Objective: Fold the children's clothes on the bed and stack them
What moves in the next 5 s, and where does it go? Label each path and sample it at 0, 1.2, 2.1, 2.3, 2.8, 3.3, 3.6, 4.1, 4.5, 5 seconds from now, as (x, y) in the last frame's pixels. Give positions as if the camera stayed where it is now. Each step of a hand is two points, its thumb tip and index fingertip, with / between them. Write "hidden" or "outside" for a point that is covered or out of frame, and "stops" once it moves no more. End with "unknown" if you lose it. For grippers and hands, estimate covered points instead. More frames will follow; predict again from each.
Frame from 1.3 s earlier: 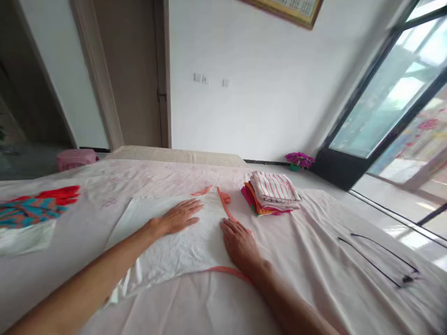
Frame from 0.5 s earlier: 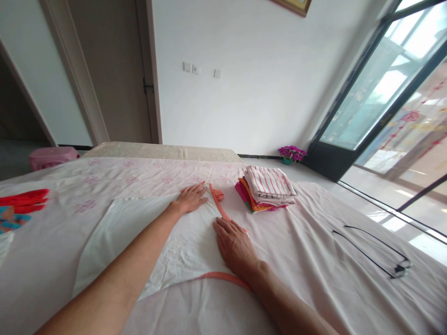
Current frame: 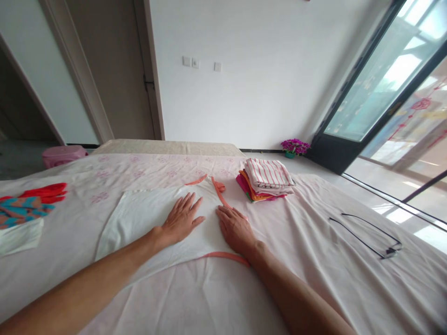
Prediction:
white printed children's shirt with orange trim: (168, 226) (168, 226) (168, 226) (168, 226) (168, 226) (169, 226) (160, 229) stops
left hand: (202, 217)/(201, 199) (132, 265)/(134, 238) (136, 286)/(151, 251) (133, 291)/(149, 254) (125, 290)/(142, 256) (122, 288)/(139, 257) (117, 289)/(137, 256) (100, 291)/(132, 255) (77, 302)/(96, 292) (84, 308)/(100, 294)
right hand: (221, 221)/(214, 212) (148, 220)/(158, 202) (186, 229)/(190, 210) (199, 235)/(202, 215) (252, 233)/(255, 220) (241, 226)/(238, 211) (208, 204)/(208, 192) (208, 243)/(200, 233) (214, 245)/(206, 244) (216, 245)/(205, 240)

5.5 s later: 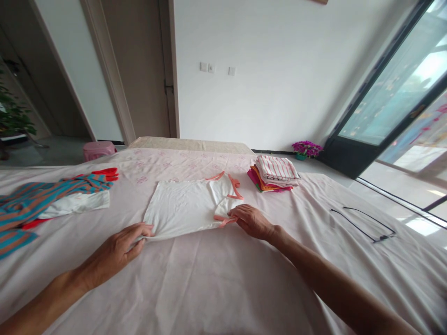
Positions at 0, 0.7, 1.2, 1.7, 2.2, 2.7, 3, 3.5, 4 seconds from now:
white printed children's shirt with orange trim: (190, 207) (191, 197) (191, 198) (193, 196) (196, 202) (197, 205) stops
left hand: (146, 239)/(150, 236) (162, 196)/(154, 186) (156, 201)/(157, 193) (149, 214)/(157, 214) (180, 209)/(185, 205) (173, 209)/(172, 197) stops
right hand: (236, 218)/(229, 219) (225, 191)/(227, 193) (228, 194)/(229, 189) (235, 204)/(230, 204) (215, 210)/(209, 199) (228, 205)/(226, 194) (232, 199)/(230, 194) (232, 177)/(229, 173) (233, 186)/(228, 186)

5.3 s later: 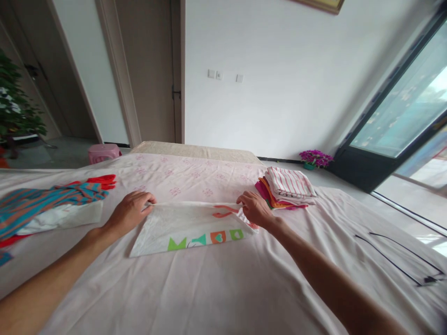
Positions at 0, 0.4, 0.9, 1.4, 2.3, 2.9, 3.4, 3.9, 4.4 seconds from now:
white printed children's shirt with orange trim: (194, 227) (195, 231) (200, 231) (201, 233) (201, 233) (197, 237) (197, 237) (207, 235) (225, 232)
left hand: (151, 206)/(154, 206) (145, 222)/(154, 218) (181, 215)/(190, 212) (186, 226)/(187, 212) (158, 223)/(154, 210) (149, 225)/(136, 223) (151, 225)/(142, 227) unknown
right hand: (247, 207)/(238, 205) (250, 216)/(243, 215) (223, 217)/(217, 205) (230, 224)/(232, 209) (237, 222)/(240, 209) (237, 222)/(239, 208) (237, 222)/(239, 209) (230, 237)/(223, 222) (238, 226)/(231, 217)

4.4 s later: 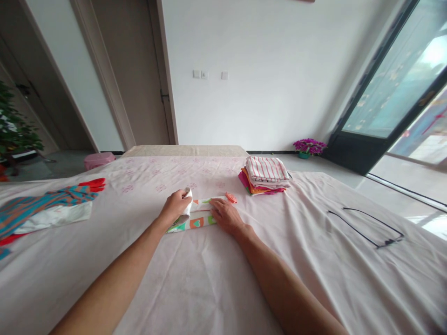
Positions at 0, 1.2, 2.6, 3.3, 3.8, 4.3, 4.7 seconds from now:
white printed children's shirt with orange trim: (196, 214) (198, 213) (190, 208) (216, 210) (211, 211) (203, 212) (203, 212)
right hand: (213, 211)/(207, 203) (228, 197)/(223, 192) (211, 195)/(196, 201) (219, 202)/(217, 200) (219, 204)/(216, 194) (209, 211)/(205, 200) (218, 202)/(219, 193)

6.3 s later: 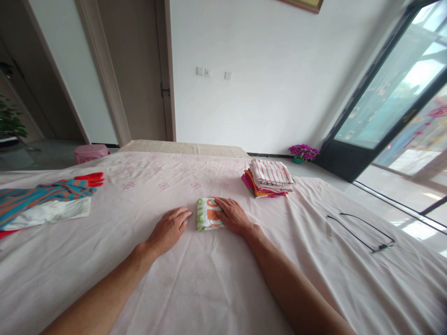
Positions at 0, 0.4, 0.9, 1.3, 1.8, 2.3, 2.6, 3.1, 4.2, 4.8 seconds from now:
right hand: (217, 213)/(214, 199) (215, 214)/(212, 200) (216, 209)/(212, 200) (216, 211)/(212, 201) (218, 213)/(217, 208) (217, 213)/(214, 205) (218, 214)/(215, 204) (219, 215)/(219, 209) stops

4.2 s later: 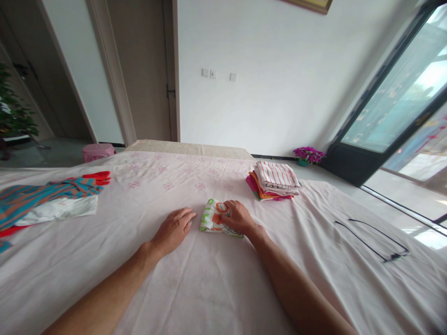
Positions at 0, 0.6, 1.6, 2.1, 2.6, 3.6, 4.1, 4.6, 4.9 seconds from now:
white printed children's shirt with orange trim: (221, 218) (221, 218) (224, 225) (224, 224) (232, 204) (277, 169) (274, 170) (271, 174) (271, 174)
right hand: (223, 216)/(226, 214) (222, 216)/(224, 213) (222, 208)/(232, 217) (223, 218)/(226, 217) (235, 188)/(231, 195) (281, 169)/(283, 169) (280, 161)/(278, 161) (263, 169)/(263, 172) (263, 171)/(262, 172)

